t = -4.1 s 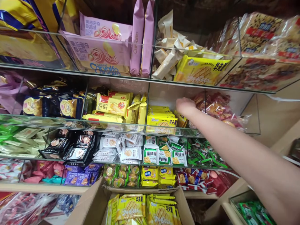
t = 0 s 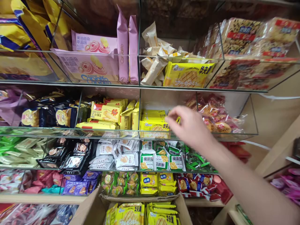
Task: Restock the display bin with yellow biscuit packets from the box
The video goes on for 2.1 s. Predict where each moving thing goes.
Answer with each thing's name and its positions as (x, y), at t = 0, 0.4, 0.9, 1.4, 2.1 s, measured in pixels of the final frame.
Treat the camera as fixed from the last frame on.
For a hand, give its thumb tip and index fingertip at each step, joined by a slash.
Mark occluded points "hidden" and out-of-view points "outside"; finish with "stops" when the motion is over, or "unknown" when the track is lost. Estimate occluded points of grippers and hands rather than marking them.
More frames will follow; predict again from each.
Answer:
yellow biscuit packet: (130, 216) (130, 216) (130, 216) outside (160, 208)

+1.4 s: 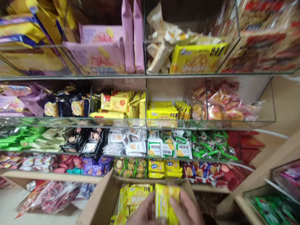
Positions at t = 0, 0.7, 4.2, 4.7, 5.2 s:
yellow biscuit packet: (167, 203) (166, 188) (179, 105) stops
left hand: (170, 218)/(171, 198) (162, 192)/(161, 180) unknown
right hand: (170, 197)/(164, 187) (181, 174)/(178, 174) (176, 107)/(180, 99) (177, 108)/(178, 101) (177, 106)/(178, 102)

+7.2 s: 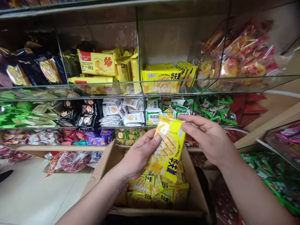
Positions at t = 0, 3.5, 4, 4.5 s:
yellow biscuit packet: (166, 149) (163, 77) (159, 73) (159, 73)
yellow biscuit packet: hidden (132, 165) (132, 165) (148, 166)
right hand: (184, 126)/(179, 117) (151, 77)/(149, 76) (147, 60)/(148, 59) (162, 158)/(162, 138)

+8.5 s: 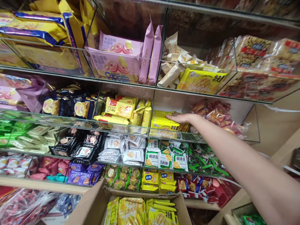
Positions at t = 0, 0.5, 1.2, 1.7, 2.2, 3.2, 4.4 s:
yellow biscuit packet: (132, 211) (132, 211) (132, 211) (149, 214) (161, 197) (165, 104) (162, 107)
right hand: (166, 114)/(169, 114) (176, 114)/(172, 113) outside outside/(150, 219) (171, 199)/(170, 189) (166, 102)/(167, 98) (165, 105)/(171, 102)

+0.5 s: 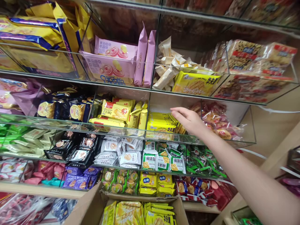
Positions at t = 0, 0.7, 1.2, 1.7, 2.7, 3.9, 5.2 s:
yellow biscuit packet: (129, 214) (129, 214) (144, 218) (157, 201) (162, 105) (159, 109) (159, 109)
right hand: (172, 116)/(169, 114) outside outside/(146, 223) (167, 203)/(166, 192) (164, 104)/(164, 100) (162, 107)/(168, 103) (162, 107)/(168, 107)

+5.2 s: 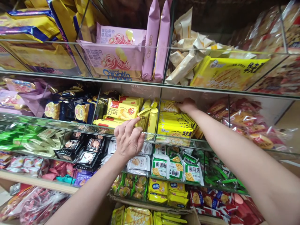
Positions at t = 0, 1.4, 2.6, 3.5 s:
left hand: (144, 134)/(142, 132) outside (147, 214)/(154, 213) outside
right hand: (173, 104)/(181, 105) outside outside outside

